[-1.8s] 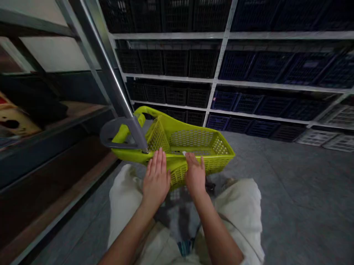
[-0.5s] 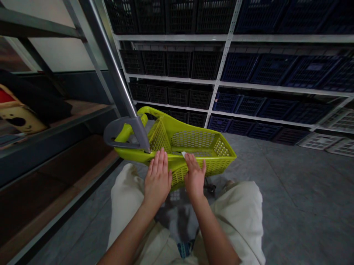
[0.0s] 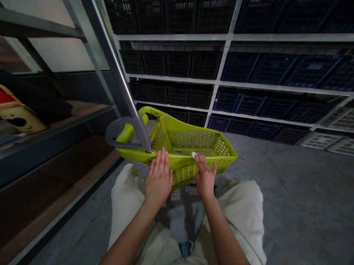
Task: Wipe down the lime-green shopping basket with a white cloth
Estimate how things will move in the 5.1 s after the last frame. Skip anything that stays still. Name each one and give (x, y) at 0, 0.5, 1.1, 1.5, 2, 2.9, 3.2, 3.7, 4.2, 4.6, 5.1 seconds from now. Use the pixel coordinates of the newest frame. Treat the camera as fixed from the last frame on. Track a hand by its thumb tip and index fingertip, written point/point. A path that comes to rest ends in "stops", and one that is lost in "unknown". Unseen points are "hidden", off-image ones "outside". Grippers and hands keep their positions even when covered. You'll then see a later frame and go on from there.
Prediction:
small white cloth: (194, 155) (180, 153) (173, 153) (175, 153) (196, 154) (168, 152) (176, 152) (168, 151) (194, 154) (179, 153) (169, 152)
right hand: (202, 173)/(194, 155) (191, 173)/(181, 154) (183, 172)/(174, 154) (184, 171)/(176, 153) (203, 174)/(196, 155) (178, 169)/(170, 153) (188, 170)/(178, 152) (176, 168)/(168, 152) (200, 169)/(193, 153) (188, 169)/(179, 153) (178, 170)/(170, 152)

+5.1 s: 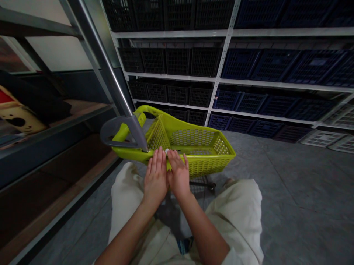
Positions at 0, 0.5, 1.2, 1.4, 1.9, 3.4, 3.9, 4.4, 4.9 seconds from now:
lime-green shopping cart: (172, 145) (172, 145) (172, 145) (173, 145) (172, 145) (168, 138) stops
small white cloth: (167, 152) (196, 153) (187, 153) (165, 151) (201, 154) (191, 153) (211, 155) (214, 155) (193, 152)
left hand: (167, 168)/(165, 151) (170, 169)/(165, 151) (170, 170)/(164, 151) (167, 170)/(165, 152) (169, 168)/(165, 150) (177, 165)/(185, 150) (186, 166)/(194, 151) (187, 165)/(192, 150) (190, 164)/(191, 150)
right hand: (175, 169)/(168, 152) (202, 169)/(195, 153) (193, 170)/(186, 152) (172, 169)/(164, 152) (210, 169)/(201, 154) (201, 170)/(192, 153) (216, 170)/(211, 155) (219, 172)/(214, 155) (199, 167)/(192, 153)

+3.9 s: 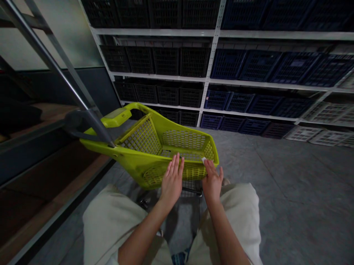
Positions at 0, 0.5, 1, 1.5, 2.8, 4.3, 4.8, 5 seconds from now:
small white cloth: (204, 160) (206, 160) (184, 157) (193, 158) (194, 158) (183, 157) (195, 158) (183, 158)
left hand: (178, 174)/(185, 157) (178, 173)/(183, 157) (182, 172)/(182, 156) stops
right hand: (209, 176)/(204, 159) (212, 177)/(206, 159) (191, 174)/(183, 159) (198, 172)/(192, 157) (199, 173)/(194, 158) (190, 174)/(183, 159) (199, 173)/(195, 157) (190, 174)/(183, 159)

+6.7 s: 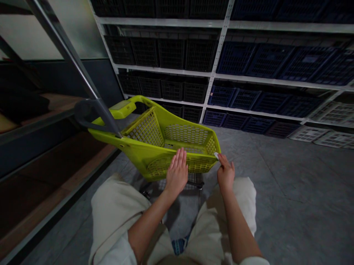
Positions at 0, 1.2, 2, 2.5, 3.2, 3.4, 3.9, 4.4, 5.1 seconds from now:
small white cloth: (216, 155) (188, 151) (187, 151) (207, 153) (212, 154) (192, 151) (213, 154) (192, 151) (188, 151)
right hand: (223, 168)/(217, 155) (194, 166)/(188, 151) (191, 164)/(186, 150) (211, 165)/(207, 153) (217, 166)/(212, 154) (193, 161)/(189, 150) (219, 164)/(214, 154) (200, 163)/(192, 151) (197, 165)/(188, 152)

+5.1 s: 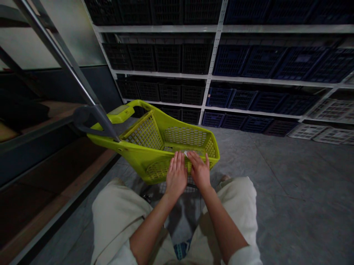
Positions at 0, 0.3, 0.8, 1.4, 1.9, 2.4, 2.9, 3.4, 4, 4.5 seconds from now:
small white cloth: (186, 153) (210, 156) (190, 152) (186, 152) (204, 154) (208, 156) (183, 152) (202, 154) (212, 156) (196, 155)
right hand: (195, 166)/(187, 153) (217, 166)/(210, 154) (198, 166)/(190, 153) (192, 165)/(185, 152) (209, 165)/(203, 154) (215, 167)/(209, 156) (189, 165)/(182, 153) (206, 166)/(201, 154) (217, 168)/(212, 156) (206, 168)/(197, 154)

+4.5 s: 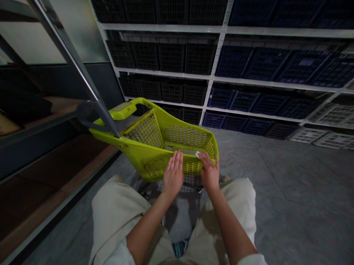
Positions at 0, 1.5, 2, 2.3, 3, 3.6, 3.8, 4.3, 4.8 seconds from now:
small white cloth: (197, 155) (192, 153) (201, 154) (184, 152) (199, 154) (214, 157) (215, 157) (187, 153) (215, 156)
right hand: (207, 168)/(198, 154) (200, 166)/(191, 153) (208, 166)/(201, 154) (190, 162)/(182, 153) (204, 166)/(199, 154) (221, 170)/(214, 157) (220, 169)/(215, 157) (195, 166)/(187, 153) (219, 170)/(215, 156)

